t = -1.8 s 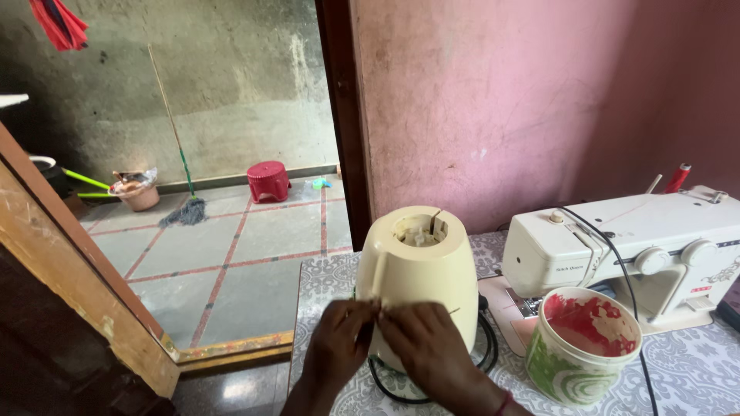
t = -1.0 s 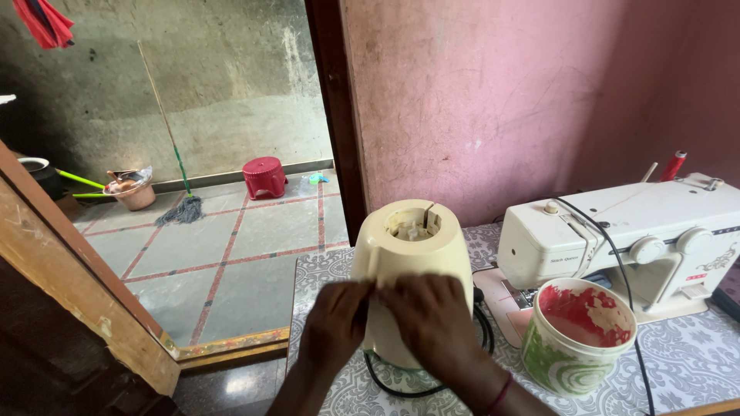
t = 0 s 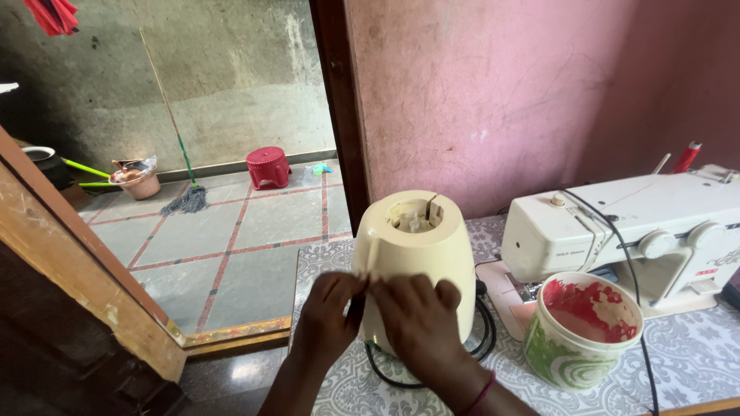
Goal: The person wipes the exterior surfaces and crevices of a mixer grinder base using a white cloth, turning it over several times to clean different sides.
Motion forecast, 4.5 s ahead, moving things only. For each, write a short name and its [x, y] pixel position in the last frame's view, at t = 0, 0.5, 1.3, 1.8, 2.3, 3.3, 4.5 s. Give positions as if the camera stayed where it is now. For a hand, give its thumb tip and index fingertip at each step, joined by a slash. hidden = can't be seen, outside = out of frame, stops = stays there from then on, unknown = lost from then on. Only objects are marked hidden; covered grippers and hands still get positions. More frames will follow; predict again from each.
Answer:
small white cloth: [369, 280] [378, 255] [410, 256] [407, 249] [394, 288] [373, 312] [399, 269]
left hand: [361, 294]/[359, 284] [367, 274]/[366, 257] [401, 272]/[402, 256] [397, 266]/[400, 250] [380, 293]/[386, 280] [365, 320]/[362, 317] [384, 285]/[384, 271]
right hand: [391, 314]/[374, 285] [403, 278]/[389, 259] [431, 271]/[417, 249] [431, 264]/[417, 244] [417, 302]/[405, 285] [396, 343]/[379, 316] [423, 287]/[415, 273]

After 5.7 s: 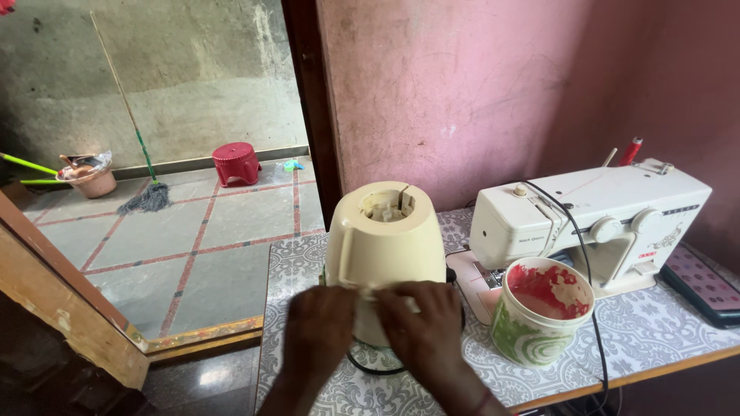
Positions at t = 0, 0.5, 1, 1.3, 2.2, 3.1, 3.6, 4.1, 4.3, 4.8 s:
small white cloth: [367, 294] [414, 291] [388, 307] [395, 307] [408, 277] [508, 276] [556, 275] [564, 272] [554, 275] [524, 270]
left hand: [356, 306]/[356, 295] [401, 309]/[402, 293] [368, 316]/[365, 306] [380, 306]/[377, 298] [379, 260]/[384, 257] [567, 326]/[520, 334] [538, 293]/[533, 281] [533, 290]/[543, 282] [531, 294]/[532, 281] [532, 298]/[536, 290]
right hand: [384, 309]/[381, 294] [426, 297]/[427, 281] [405, 323]/[413, 316] [402, 319]/[412, 303] [427, 305]/[423, 262] [533, 314]/[520, 303] [568, 266]/[543, 262] [552, 279]/[543, 272] [554, 269]/[536, 274] [531, 256]/[538, 276]

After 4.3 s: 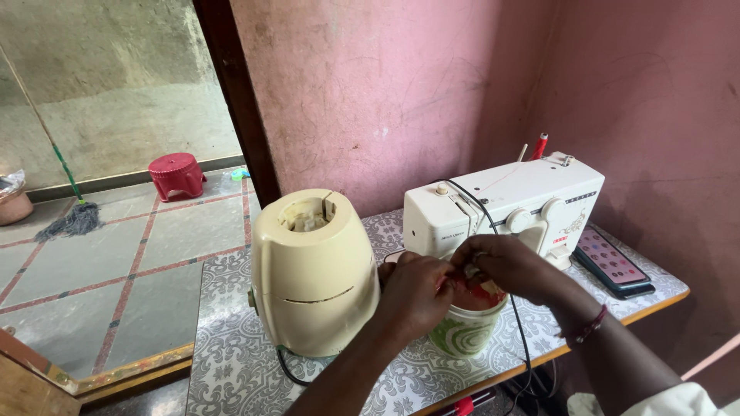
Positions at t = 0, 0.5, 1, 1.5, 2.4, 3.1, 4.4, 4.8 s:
small white cloth: [474, 266] [447, 263] hidden hidden [478, 255] [456, 253] [321, 261] [320, 305]
left hand: [450, 287]/[451, 274] [451, 291]/[455, 282] [465, 282]/[460, 270] [460, 277]/[459, 276] [453, 285]/[450, 266] [439, 273]/[429, 266] [315, 282]/[312, 243] [310, 314]/[280, 272]
right hand: [473, 260]/[458, 266] [453, 249]/[460, 268] [455, 234]/[467, 254] [449, 231]/[453, 261] [470, 261]/[463, 257] [474, 229]/[470, 229] [327, 277]/[348, 221] [338, 294]/[366, 245]

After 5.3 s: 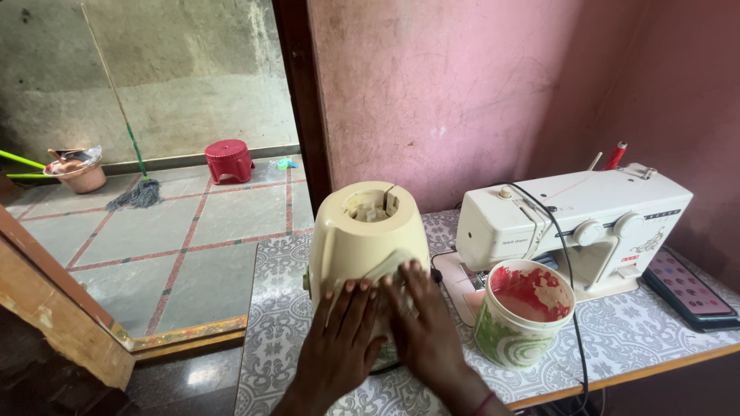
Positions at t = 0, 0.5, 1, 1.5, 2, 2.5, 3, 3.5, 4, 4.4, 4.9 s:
small white cloth: [385, 281] [378, 259] [395, 243] [411, 292] [406, 255] [382, 239] [371, 277] [362, 249] [366, 293] [364, 226] [366, 301]
left hand: [384, 332]/[373, 289] [389, 313]/[362, 259] [397, 267]/[386, 224] [396, 315]/[404, 278] [398, 283]/[395, 243] [373, 269]/[364, 225] [372, 312]/[350, 270] [359, 279]/[342, 237] [364, 334]/[339, 289] [361, 272]/[340, 225] [355, 347]/[342, 302]
right hand: [392, 315]/[386, 281] [389, 299]/[400, 247] [405, 265]/[419, 214] [399, 311]/[432, 263] [399, 274]/[429, 224] [378, 274]/[397, 219] [377, 318]/[380, 269] [364, 282]/[366, 232] [362, 336]/[356, 294] [365, 266]/[353, 220] [379, 344]/[361, 309]

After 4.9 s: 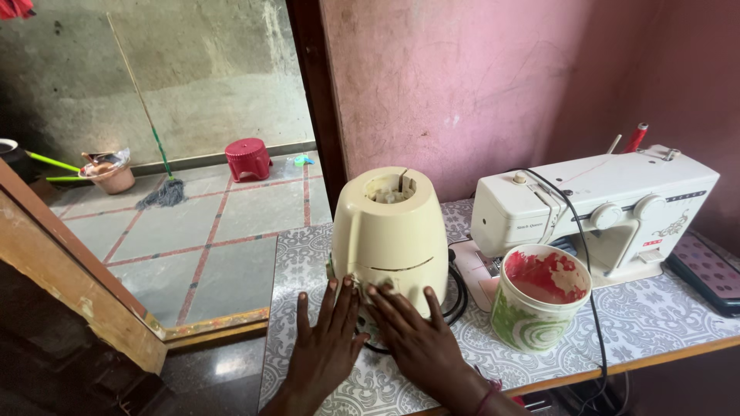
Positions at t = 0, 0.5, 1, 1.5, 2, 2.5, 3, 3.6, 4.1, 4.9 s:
cream mixer grinder base: [390, 246] [390, 246] [390, 246] [390, 246] [390, 246] [389, 245] [383, 259] [378, 258] stops
small white cloth: [376, 292] [411, 244] [421, 252] [423, 310] [434, 274] [422, 204] [391, 228] [379, 249] [412, 199] [406, 271]
left hand: [367, 337]/[352, 294] [405, 276]/[396, 235] [406, 288]/[407, 247] [405, 354]/[409, 306] [422, 295]/[433, 260] [425, 232]/[416, 183] [363, 216]/[374, 217] [358, 200]/[360, 206] [362, 195]/[359, 205] [395, 282]/[411, 249]
right hand: [390, 334]/[371, 299] [412, 264]/[438, 220] [415, 262]/[449, 222] [410, 321]/[452, 281] [428, 287]/[453, 256] [434, 198]/[434, 178] [369, 258]/[396, 212] [365, 284]/[383, 230] [406, 215]/[416, 189] [378, 303]/[426, 227]

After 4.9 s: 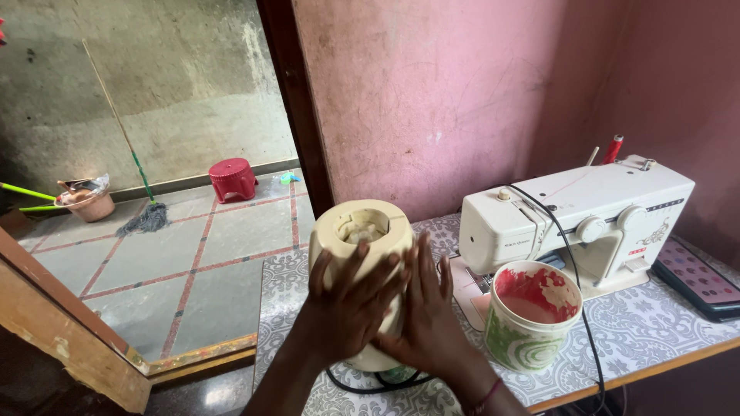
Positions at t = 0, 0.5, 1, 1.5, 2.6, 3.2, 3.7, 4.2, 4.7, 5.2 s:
small white cloth: [397, 295] [389, 273] [395, 308] [391, 260] [389, 238] [370, 255] [371, 279] [379, 294] [369, 273] [375, 310]
left hand: [386, 307]/[400, 273] [366, 285]/[382, 269] [385, 362]/[384, 307] [373, 311]/[369, 273] [384, 270]/[387, 227] [364, 305]/[345, 253] [376, 366]/[348, 308] [382, 344]/[365, 298] [368, 295]/[355, 255] [375, 332]/[373, 293]
right hand: [369, 329]/[415, 249] [388, 283]/[403, 225] [393, 325]/[420, 273] [392, 273]/[408, 237] [398, 221]/[387, 193] [370, 266]/[359, 236] [366, 353]/[364, 299] [388, 325]/[386, 286] [374, 298]/[384, 247] [378, 331]/[390, 280]

